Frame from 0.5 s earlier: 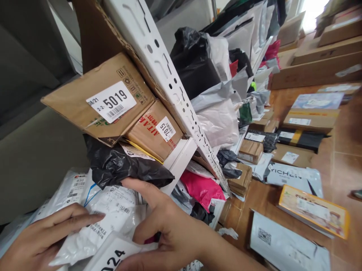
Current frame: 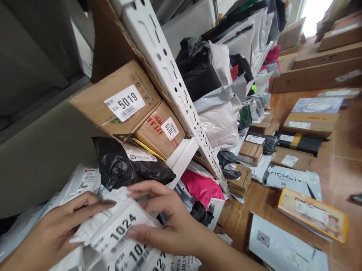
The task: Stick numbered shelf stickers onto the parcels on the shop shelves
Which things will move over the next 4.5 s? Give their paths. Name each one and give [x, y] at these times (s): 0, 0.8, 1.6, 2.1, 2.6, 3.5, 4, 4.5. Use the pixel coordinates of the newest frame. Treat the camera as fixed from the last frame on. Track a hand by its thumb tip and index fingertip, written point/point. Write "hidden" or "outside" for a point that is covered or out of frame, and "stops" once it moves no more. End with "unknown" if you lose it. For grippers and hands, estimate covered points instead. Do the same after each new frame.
long strip of numbered stickers: [133, 248] outside outside [153, 261] [140, 231] [155, 228] [163, 229] [152, 213]
white plastic parcel: hidden outside [71, 248] outside outside stops
black plastic parcel: [130, 166] [130, 166] [130, 166] [108, 173] [105, 176] [78, 201] hidden hidden
yellow and black mailer: [148, 149] [148, 149] [148, 149] [148, 149] [148, 149] [143, 152] [132, 159] [129, 162]
right hand: [127, 242]/[138, 240] [79, 228]/[108, 223] outside/[120, 260] [131, 227]/[135, 202] [116, 184]/[138, 191] [143, 210]/[164, 212] [157, 216]/[178, 212] [140, 201]/[149, 174]

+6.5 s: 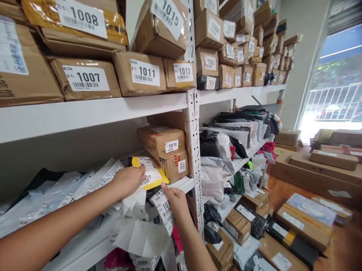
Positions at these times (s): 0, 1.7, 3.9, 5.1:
long strip of numbered stickers: [163, 212] outside hidden hidden
yellow and black mailer: [148, 172] [157, 161] hidden hidden
left hand: [145, 174]/[142, 176] [180, 232]/[179, 230] unknown
right hand: [161, 185]/[173, 198] [254, 246]/[257, 242] unknown

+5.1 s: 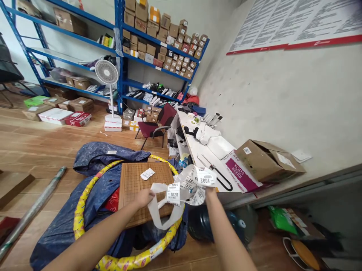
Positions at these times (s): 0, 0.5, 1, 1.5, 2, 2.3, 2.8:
long strip of numbered stickers: [187, 188] [168, 185] [163, 190] [159, 199] [155, 201] [153, 206] [143, 218]
left hand: [155, 197]/[154, 197] [164, 196]/[159, 184] [152, 201]/[160, 188] [153, 209]/[154, 192] [149, 203]/[152, 198] [147, 207]/[148, 210] [146, 211]/[142, 210]
right hand: [208, 165]/[202, 166] [179, 174]/[179, 172] unknown

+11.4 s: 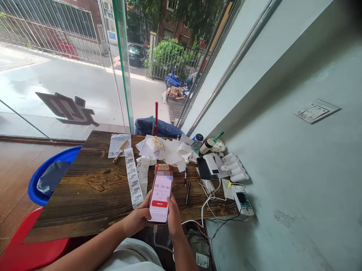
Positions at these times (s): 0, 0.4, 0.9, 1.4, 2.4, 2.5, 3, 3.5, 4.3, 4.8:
left hand: [149, 220]/[154, 186] [149, 215]/[156, 188] [149, 214]/[156, 187] [150, 216]/[158, 186] [149, 219]/[152, 187] [148, 218]/[153, 187] [151, 213]/[154, 187] [152, 212]/[153, 186] [148, 218]/[152, 186] [147, 218]/[154, 185]
right hand: [167, 196]/[163, 190] [162, 198]/[162, 193] [161, 195]/[160, 192] [163, 198]/[168, 180] [159, 209]/[161, 189] [157, 210]/[161, 189] [161, 202]/[162, 189] [160, 204]/[162, 188] [168, 184]/[161, 188] [169, 191]/[162, 192]

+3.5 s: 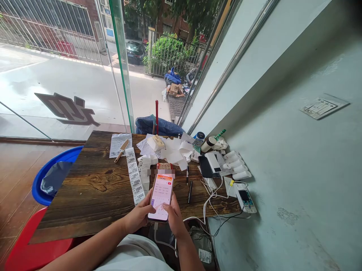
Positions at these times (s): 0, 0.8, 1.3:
left hand: [155, 213]/[155, 186] [151, 218]/[154, 186] [150, 218]/[156, 185]
right hand: [163, 204]/[164, 188] [170, 184]/[163, 188] [171, 191]/[164, 192]

